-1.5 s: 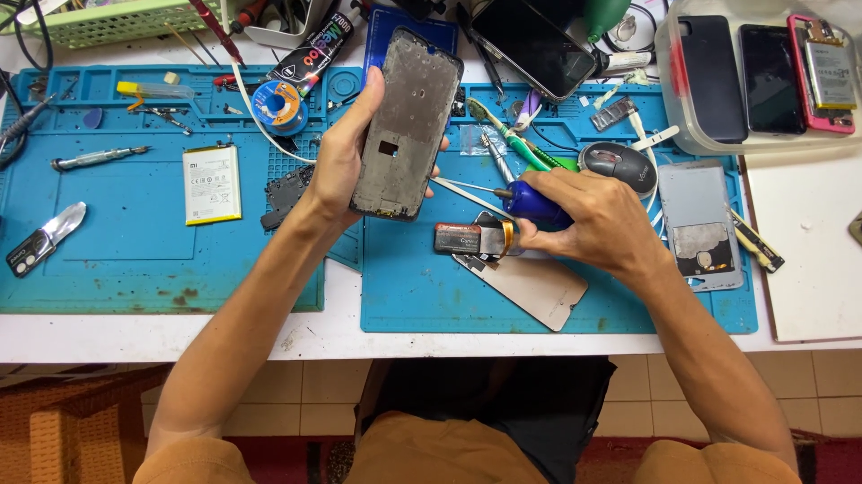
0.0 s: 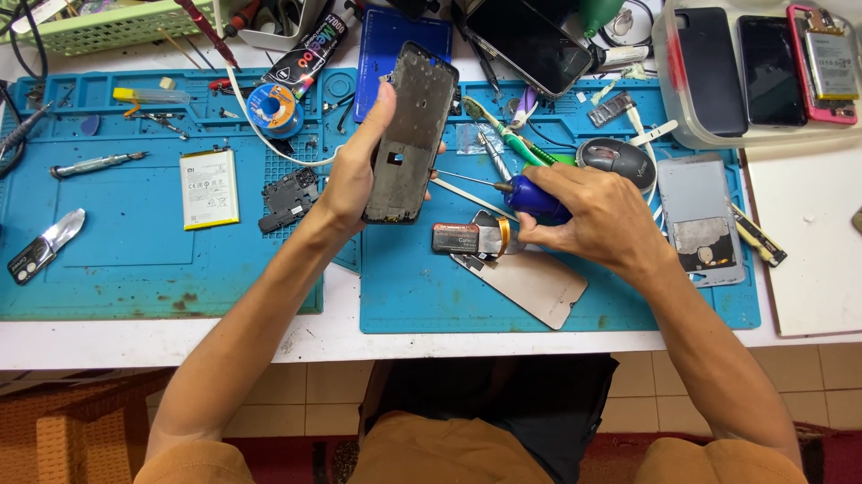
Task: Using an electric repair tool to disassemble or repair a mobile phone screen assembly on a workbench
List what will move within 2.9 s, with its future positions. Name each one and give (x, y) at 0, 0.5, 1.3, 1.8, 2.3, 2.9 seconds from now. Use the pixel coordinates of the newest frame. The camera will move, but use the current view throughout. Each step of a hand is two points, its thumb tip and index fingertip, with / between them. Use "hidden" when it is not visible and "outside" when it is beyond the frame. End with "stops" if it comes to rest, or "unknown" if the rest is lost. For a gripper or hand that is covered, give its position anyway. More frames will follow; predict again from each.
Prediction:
gray metal phone frame: (408, 134) (409, 134) (437, 166) (482, 247) (526, 269) (633, 189)
blue electric rotary tool: (543, 200) (545, 200) (553, 208) (544, 235) (574, 242) (706, 178)
left hand: (386, 90)/(445, 115) (380, 87)/(445, 118) (417, 108)/(468, 146) (460, 160)/(459, 161) (440, 205)/(408, 219) (453, 162)/(440, 167)
right hand: (518, 222)/(526, 172) (523, 222)/(527, 171) (544, 207)/(506, 192) (531, 231)/(491, 226) (556, 252)/(530, 250) (736, 159)/(673, 158)

